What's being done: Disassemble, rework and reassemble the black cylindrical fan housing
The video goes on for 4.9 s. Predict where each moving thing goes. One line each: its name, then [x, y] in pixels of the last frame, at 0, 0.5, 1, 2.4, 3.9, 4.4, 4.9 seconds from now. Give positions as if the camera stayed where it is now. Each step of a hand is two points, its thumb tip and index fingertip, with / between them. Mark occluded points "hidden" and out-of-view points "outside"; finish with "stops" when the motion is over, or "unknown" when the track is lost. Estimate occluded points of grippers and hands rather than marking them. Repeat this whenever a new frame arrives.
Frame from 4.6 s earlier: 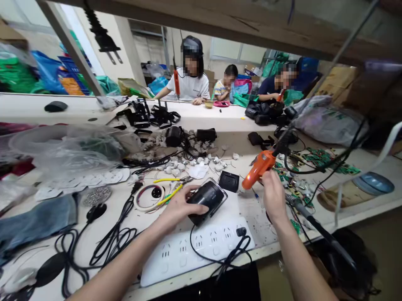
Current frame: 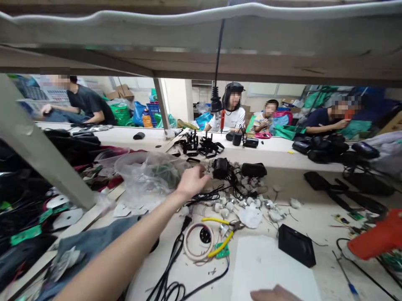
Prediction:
black cylindrical fan housing with cord: [220, 168] [221, 156] [233, 179] [280, 272] [288, 273] [284, 274] [268, 284]
orange electric screwdriver: [379, 237] [379, 237] [379, 237] [375, 268] outside [329, 236] [371, 260]
left hand: [210, 175]/[205, 172] [223, 156]/[218, 156] [216, 172]/[218, 177] outside/[272, 253] [293, 292]/[276, 266] [299, 300]/[278, 259] outside/[260, 257]

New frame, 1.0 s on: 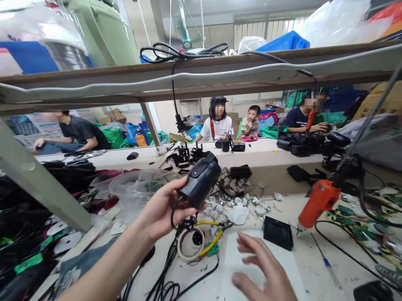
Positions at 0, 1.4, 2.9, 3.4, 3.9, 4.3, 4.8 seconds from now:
black cylindrical fan housing with cord: [201, 181] [257, 256] [264, 256] [263, 258] [248, 268] [244, 270] [245, 273]
orange electric screwdriver: [318, 203] [302, 230] [312, 221] [273, 211] [277, 217] [243, 219] [244, 220]
left hand: [189, 178]/[195, 182] [265, 280]/[253, 242] [270, 272]/[256, 253] [275, 278]/[260, 247] [248, 294]/[243, 248] [245, 292]/[238, 251] [246, 294]/[239, 252]

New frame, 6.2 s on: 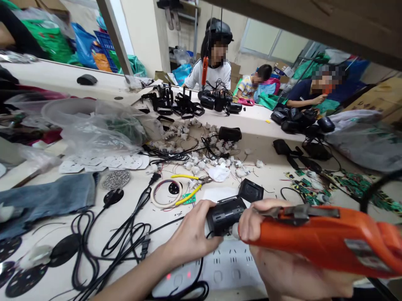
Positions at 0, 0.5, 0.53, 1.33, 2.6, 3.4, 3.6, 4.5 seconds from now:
black cylindrical fan housing with cord: [226, 216] [227, 214] [227, 214] [229, 217] [226, 221] [216, 222] [217, 222] [221, 202]
orange electric screwdriver: [327, 238] [312, 251] [310, 249] [363, 257] [318, 188] hidden hidden [308, 173]
left hand: [216, 235]/[217, 210] [225, 236]/[217, 213] [224, 236]/[217, 213] [223, 236]/[220, 206] [221, 240]/[216, 208] [229, 234]/[219, 217] [227, 237]/[219, 213] [215, 194]/[208, 188]
right hand: [381, 282]/[269, 203] [286, 240]/[252, 217] [283, 238]/[252, 217] [365, 254]/[300, 209] [350, 212]/[288, 172] unknown

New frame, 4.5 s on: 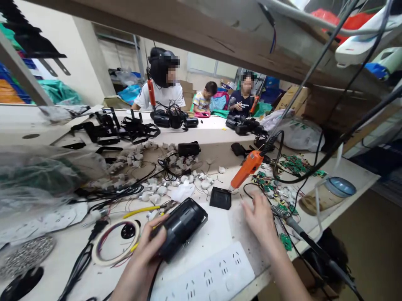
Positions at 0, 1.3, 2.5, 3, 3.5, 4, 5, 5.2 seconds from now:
black cylindrical fan housing with cord: [181, 227] [181, 238] [181, 240] [182, 241] [182, 238] stops
small screwdriver with blue and clear handle: hidden [187, 259] [183, 264] [184, 261] [194, 267] [196, 267] hidden hidden
left hand: [169, 223]/[167, 217] [187, 259]/[174, 227] [184, 263]/[174, 227] [184, 262]/[176, 227] [183, 261]/[172, 226] [184, 262]/[174, 226] [179, 254]/[171, 225] [186, 261]/[173, 225]
right hand: [245, 197]/[247, 191] [193, 260]/[187, 265] [187, 264]/[185, 275] [191, 265]/[186, 273] [189, 261]/[181, 269] [189, 256]/[183, 267] [189, 265]/[179, 271] [190, 250]/[183, 264]

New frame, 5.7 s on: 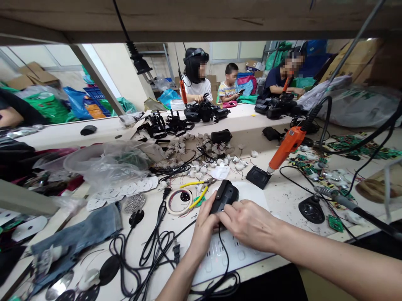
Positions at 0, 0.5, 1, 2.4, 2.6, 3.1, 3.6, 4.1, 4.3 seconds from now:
small screwdriver with blue and clear handle: hidden [247, 223] [242, 217] [236, 215] [235, 215] [235, 212] [233, 208] stops
left hand: [218, 213]/[220, 195] [224, 205]/[219, 192] [223, 205]/[218, 192] [218, 203]/[214, 191] [219, 202]/[214, 191] [216, 201]/[213, 191] [216, 201]/[213, 191] [214, 200]/[213, 191] [223, 210]/[214, 192]
right hand: [230, 218]/[226, 223] [250, 209]/[244, 231] [250, 224]/[237, 222] [248, 219]/[241, 231] [238, 215]/[239, 224] [234, 209]/[230, 207] [234, 208]/[227, 205] [234, 210]/[222, 205] [234, 207]/[224, 200]

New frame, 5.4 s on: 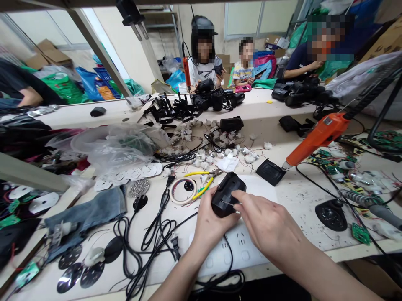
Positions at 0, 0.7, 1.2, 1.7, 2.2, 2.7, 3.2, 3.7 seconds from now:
small screwdriver with blue and clear handle: [237, 206] [238, 204] [235, 203] [232, 203] [237, 201] [236, 199] [249, 197] [291, 201]
left hand: [234, 213]/[220, 189] [235, 213]/[219, 190] [242, 221]/[223, 191] [240, 217]/[223, 191] [235, 211]/[219, 189] [236, 210]/[218, 189] stops

